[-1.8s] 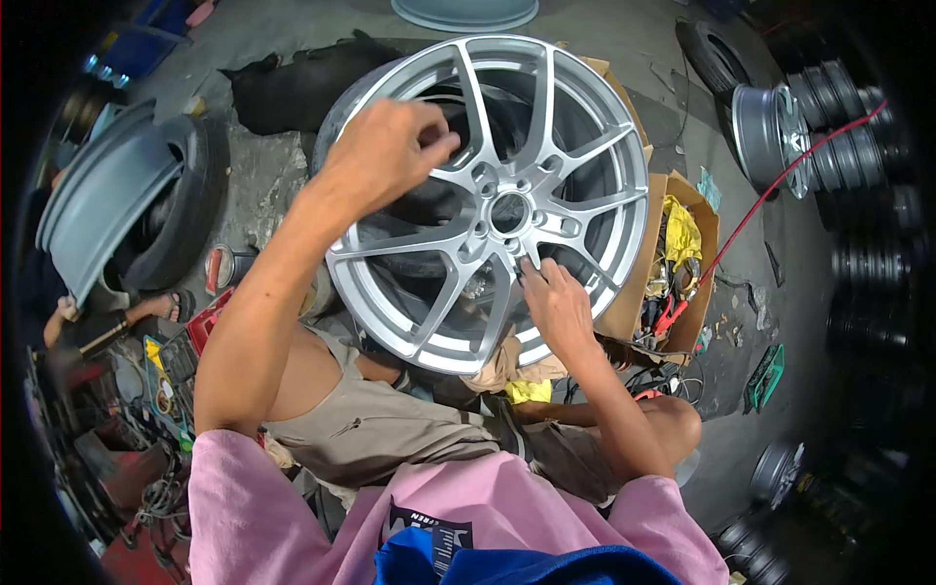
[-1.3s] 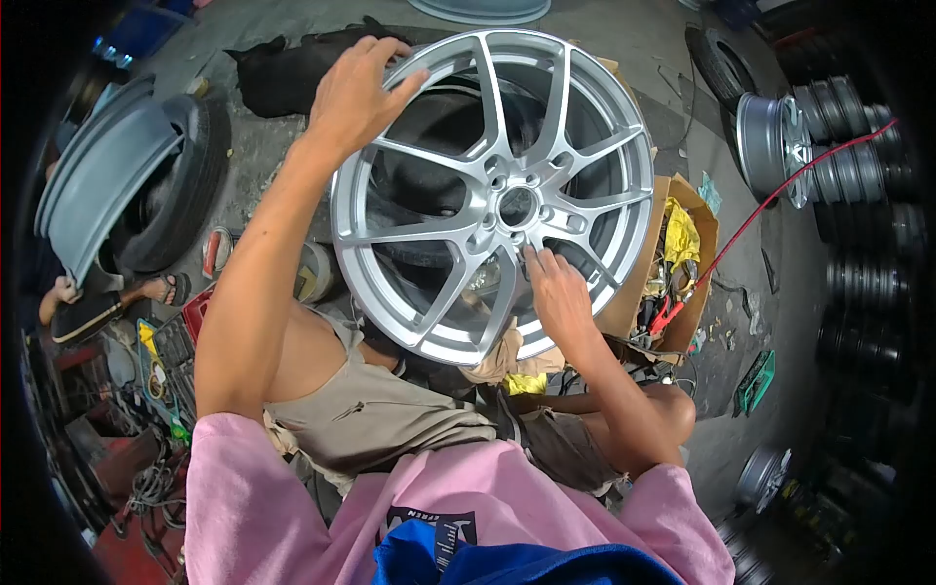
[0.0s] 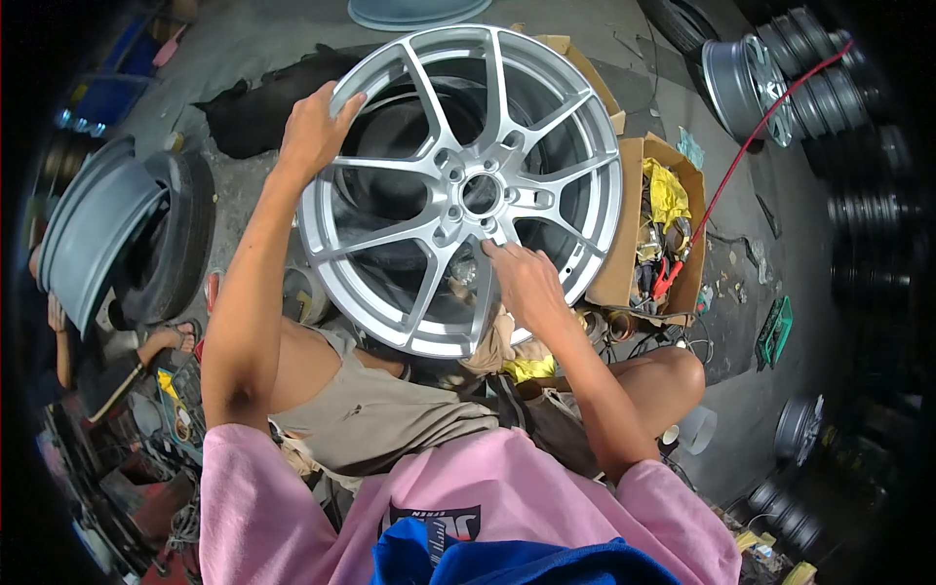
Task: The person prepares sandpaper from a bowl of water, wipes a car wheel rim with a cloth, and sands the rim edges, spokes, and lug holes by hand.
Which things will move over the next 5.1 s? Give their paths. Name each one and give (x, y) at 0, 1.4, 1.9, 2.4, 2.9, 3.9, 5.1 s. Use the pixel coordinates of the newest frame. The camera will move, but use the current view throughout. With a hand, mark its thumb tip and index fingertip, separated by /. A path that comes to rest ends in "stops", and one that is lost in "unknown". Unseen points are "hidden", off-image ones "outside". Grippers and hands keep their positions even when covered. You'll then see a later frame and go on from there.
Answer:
small gray sandpaper piece: (487, 246) (469, 226) (464, 238) (462, 228) (489, 242) (502, 253) (507, 251)
right hand: (497, 264)/(487, 241) (487, 232)/(478, 223) (469, 253)/(465, 236) (469, 245)/(464, 230) (505, 259)/(495, 244) (526, 273)/(520, 265) (523, 269)/(522, 260)

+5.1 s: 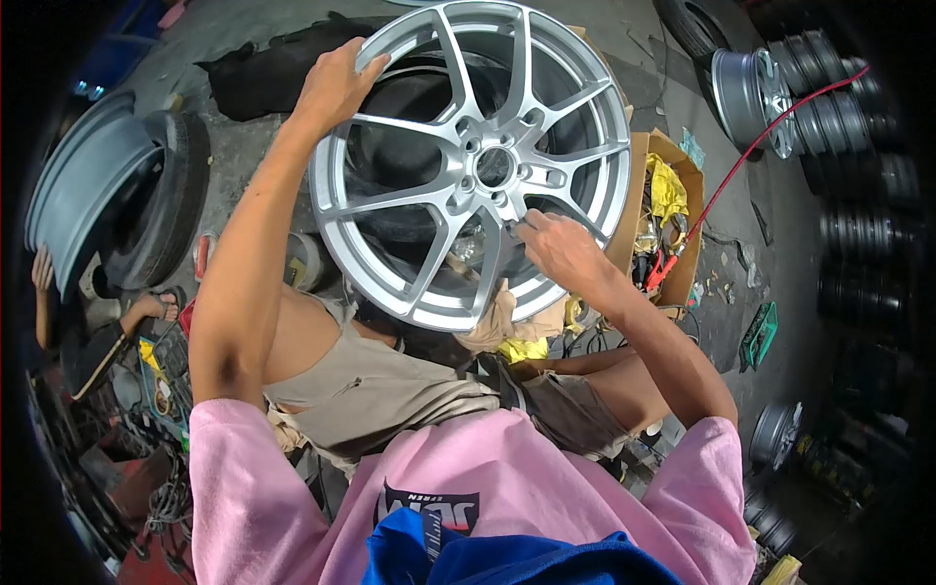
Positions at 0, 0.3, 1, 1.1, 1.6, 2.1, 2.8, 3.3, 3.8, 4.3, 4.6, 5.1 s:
silver alloy wheel rim: (472, 167) (473, 167) (471, 166) (471, 165) (476, 168) (479, 172) (492, 174) stops
small gray sandpaper piece: (519, 225) (514, 229) (511, 215) (512, 219) (549, 240) (556, 257) (487, 287) (516, 226) (499, 211) (501, 211) (526, 214) (510, 209)
left hand: (384, 56)/(368, 48) (386, 55)/(369, 50) (388, 55)/(363, 45) (390, 58)/(363, 46) (369, 58)/(341, 65) (357, 242)/(345, 240) (402, 58)/(381, 46) stops
right hand: (533, 244)/(533, 236) (534, 246)/(527, 228) (525, 231)/(512, 210) (525, 235)/(514, 218) (555, 250)/(554, 240) (556, 252)/(555, 263) (497, 275)/(484, 278) (517, 236)/(518, 219) (502, 221)/(503, 209) (500, 211)/(505, 211) (517, 220)/(521, 216) (506, 212)/(508, 207)

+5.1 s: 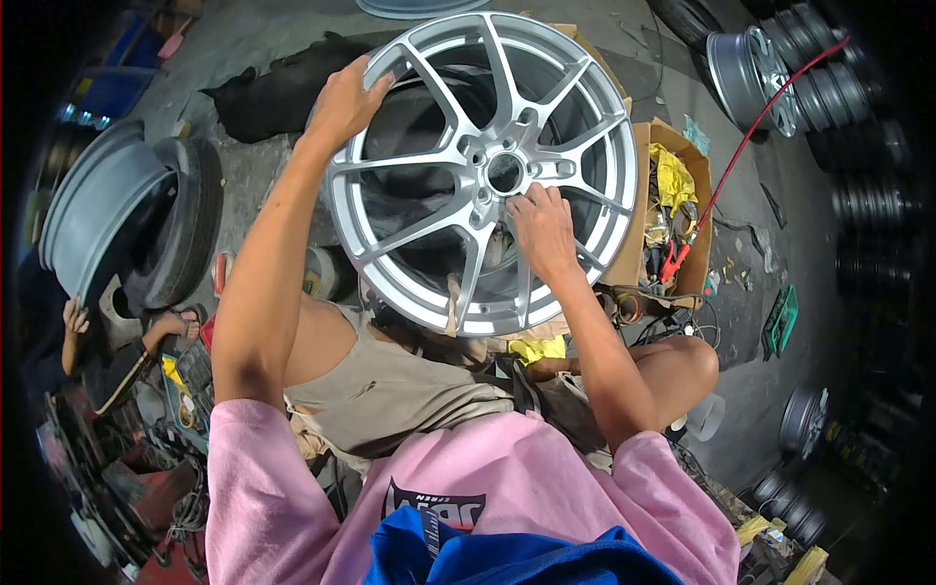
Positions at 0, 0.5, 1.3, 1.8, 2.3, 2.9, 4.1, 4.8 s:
small gray sandpaper piece: (510, 206) (493, 202) (505, 209) (487, 244) (463, 214) (468, 207) (530, 231) (545, 246)
right hand: (507, 209)/(509, 205) (497, 205)/(498, 202) (503, 221)/(502, 208) (492, 258)/(491, 234) (463, 246)/(465, 216) (464, 239)/(468, 211) (531, 243)/(528, 225) (541, 262)/(546, 240)

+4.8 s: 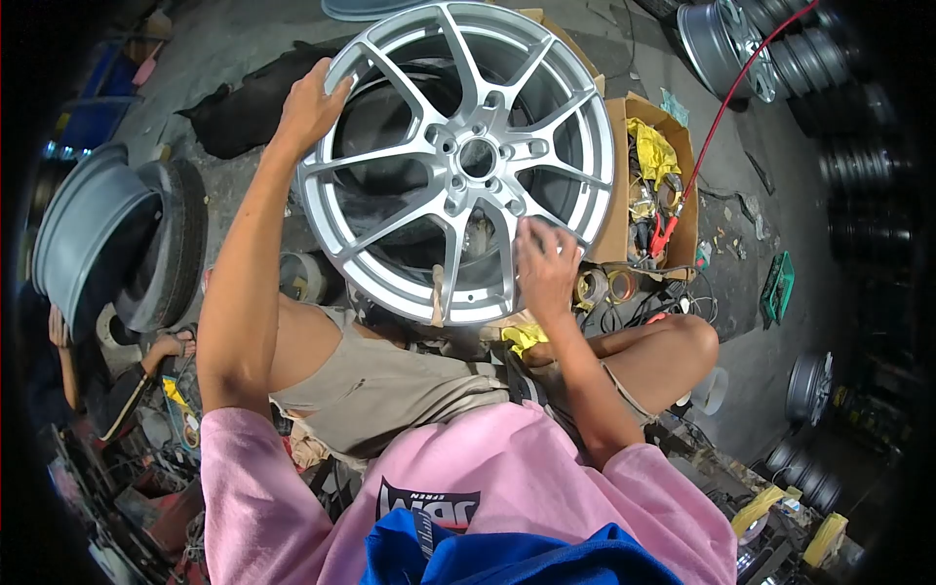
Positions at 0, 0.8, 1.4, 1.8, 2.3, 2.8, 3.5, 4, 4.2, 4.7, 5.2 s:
small gray sandpaper piece: (524, 227) (518, 194) (516, 210) (510, 203) (512, 205) (499, 188) (511, 207) (512, 208) (509, 206) (506, 198) (496, 194)
right hand: (521, 243)/(525, 220) (524, 212)/(524, 190) (529, 221)/(522, 203) (519, 215)/(514, 195) (517, 211)/(511, 201) (495, 189)/(504, 194) (535, 214)/(521, 205) (519, 213)/(515, 218) (518, 204)/(519, 222) (525, 212)/(514, 193) (512, 210)/(503, 194)

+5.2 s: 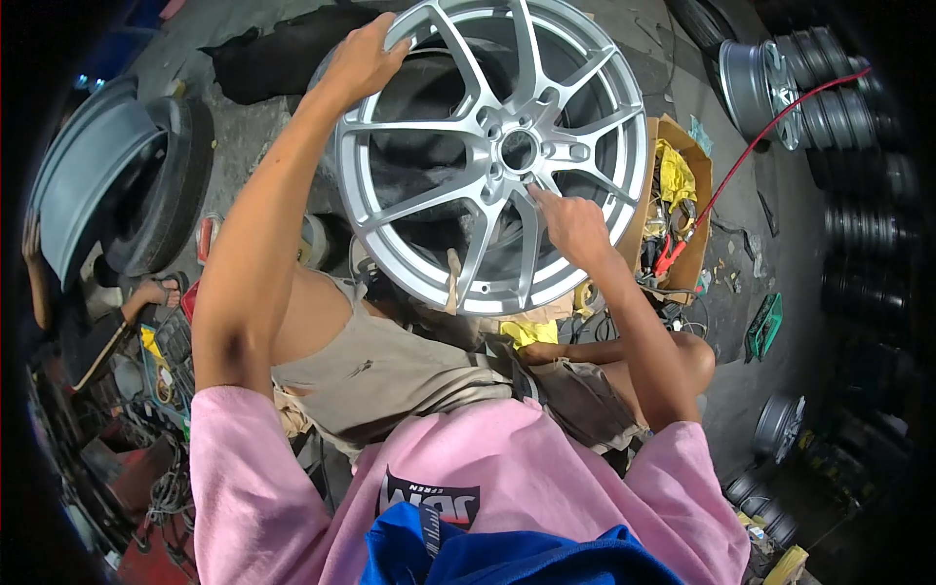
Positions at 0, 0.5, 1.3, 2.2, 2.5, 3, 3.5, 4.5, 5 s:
small gray sandpaper piece: (532, 190) (547, 208) (550, 226) (587, 218) (550, 237) (548, 233) (516, 195) (500, 202) (505, 181)
left hand: (407, 41)/(395, 22) (408, 40)/(394, 24) (409, 39)/(387, 32) (376, 199)/(373, 225) (348, 108)/(328, 136) (391, 20)/(366, 40) (400, 14)/(372, 33) stops
right hand: (545, 209)/(539, 191) (554, 213)/(541, 210) (562, 257)/(553, 225) (590, 213)/(585, 221) (554, 228)/(544, 236) (546, 238)/(542, 230) (522, 210)/(522, 188) (505, 217)/(503, 200) (510, 192)/(509, 182)

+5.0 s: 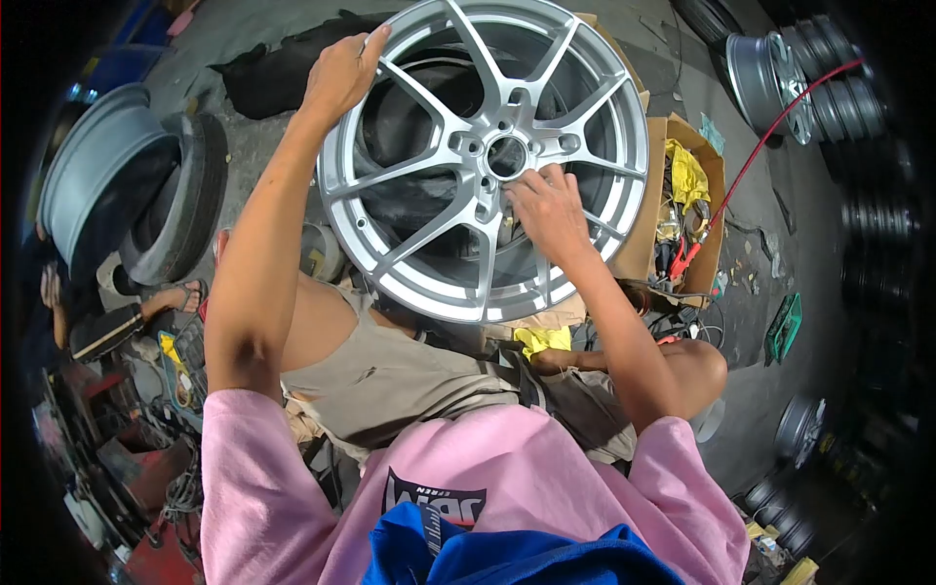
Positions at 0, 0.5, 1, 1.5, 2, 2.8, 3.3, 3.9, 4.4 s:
small gray sandpaper piece: (507, 189) (521, 186) (504, 187) (514, 187) (505, 188) (497, 248) (477, 221) (498, 232) (534, 205)
right hand: (512, 199)/(512, 190) (522, 196)/(523, 186) (517, 201)/(511, 190) (519, 201)/(516, 196) (519, 201)/(512, 188) (498, 272)/(497, 244) (487, 257)/(486, 229) (501, 258)/(500, 229) (543, 238)/(542, 210)

